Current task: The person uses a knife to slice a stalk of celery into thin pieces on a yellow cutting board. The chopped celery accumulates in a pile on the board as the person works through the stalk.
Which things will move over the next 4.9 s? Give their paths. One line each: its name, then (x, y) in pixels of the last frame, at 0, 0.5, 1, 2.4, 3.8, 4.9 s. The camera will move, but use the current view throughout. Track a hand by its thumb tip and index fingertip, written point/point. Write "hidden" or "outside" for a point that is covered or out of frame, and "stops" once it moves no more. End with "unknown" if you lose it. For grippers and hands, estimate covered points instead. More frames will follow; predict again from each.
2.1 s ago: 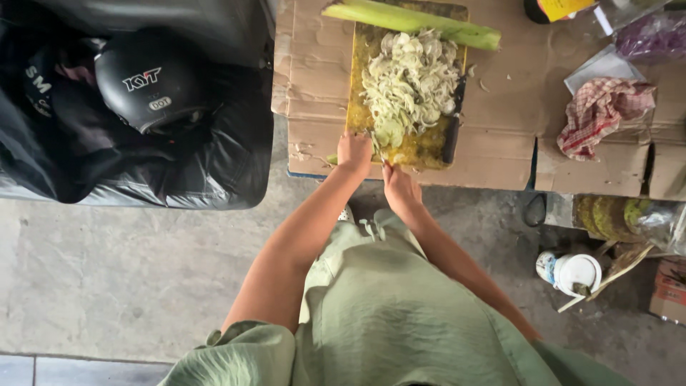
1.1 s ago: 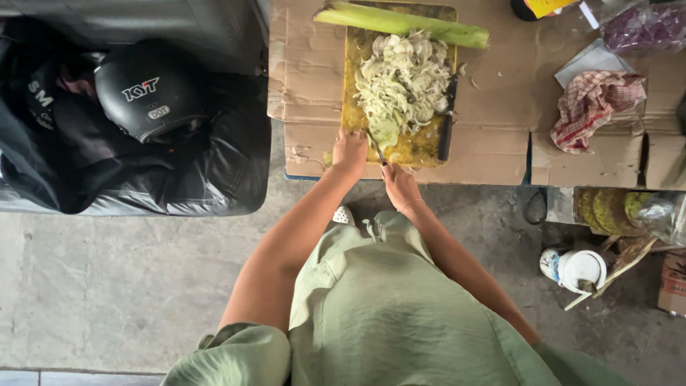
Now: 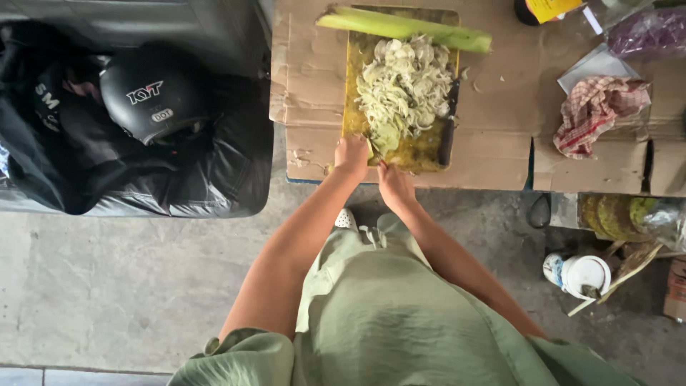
right hand: (382, 163)/(385, 164) (386, 169)/(388, 171) (387, 169)/(392, 174) (388, 163)/(389, 170) (390, 162)/(386, 180) (385, 160)/(388, 173)

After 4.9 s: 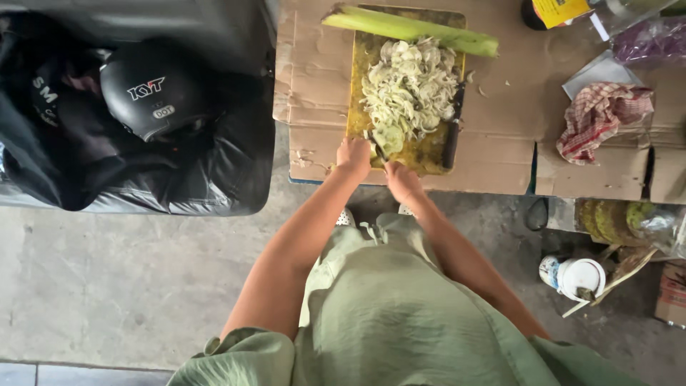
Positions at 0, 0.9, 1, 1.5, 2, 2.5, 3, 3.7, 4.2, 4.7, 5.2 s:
red-handled knife: (381, 154) (379, 158) (384, 165) (393, 164) (401, 138) (393, 165) (392, 148) (390, 158) (385, 172) (380, 162) (383, 174)
short celery stalk piece: (371, 150) (370, 149) (370, 149) (370, 148) (364, 158) (351, 155) (353, 163) (367, 153) (369, 157) hidden hidden
left hand: (363, 164)/(364, 153) (364, 161)/(364, 152) (365, 162)/(364, 152) (364, 154)/(363, 149) (371, 142)/(366, 133) (351, 139)/(354, 139) (356, 150)/(352, 147) (358, 166)/(361, 145) (361, 168)/(364, 151) stops
right hand: (389, 161)/(391, 174) (385, 162)/(390, 170) (385, 166)/(391, 175) (396, 168)/(402, 173) (408, 138)/(410, 161) (402, 179)/(402, 166) (405, 160)/(398, 145) (396, 174)/(399, 164) (385, 184)/(391, 179) (380, 173)/(386, 168) (382, 186)/(388, 183)

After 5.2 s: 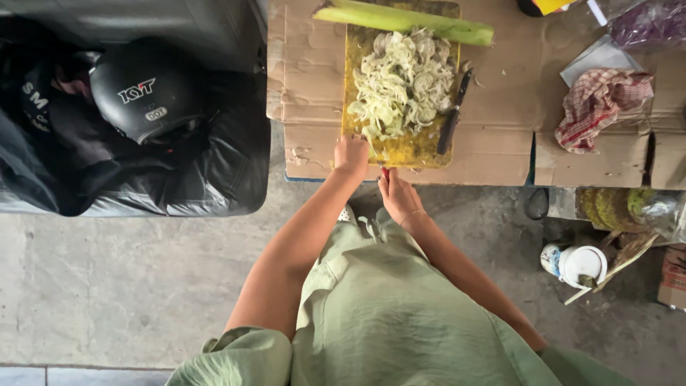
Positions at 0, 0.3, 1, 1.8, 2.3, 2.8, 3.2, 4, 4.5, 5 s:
right hand: (381, 177)/(388, 175) (376, 165)/(385, 164) (383, 175)/(390, 176) (386, 168)/(389, 169) (387, 173)/(392, 171) (380, 164)/(386, 163) (380, 163)/(386, 164) (387, 172)/(390, 178) (382, 162)/(388, 166) (392, 173)/(390, 169)

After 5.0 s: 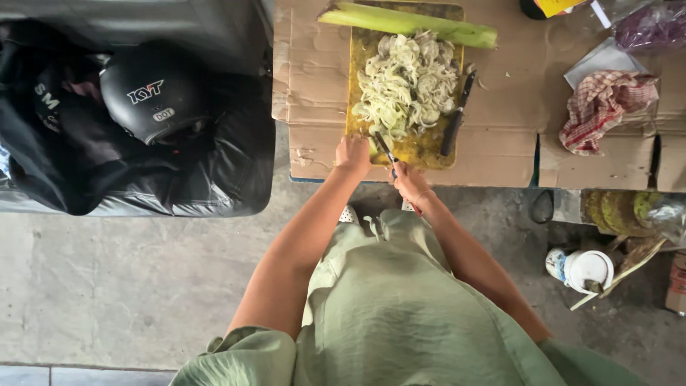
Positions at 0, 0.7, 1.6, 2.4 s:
right hand: (394, 174)/(392, 170) (382, 162)/(387, 166) (392, 169)/(392, 166) (384, 168)/(390, 171)

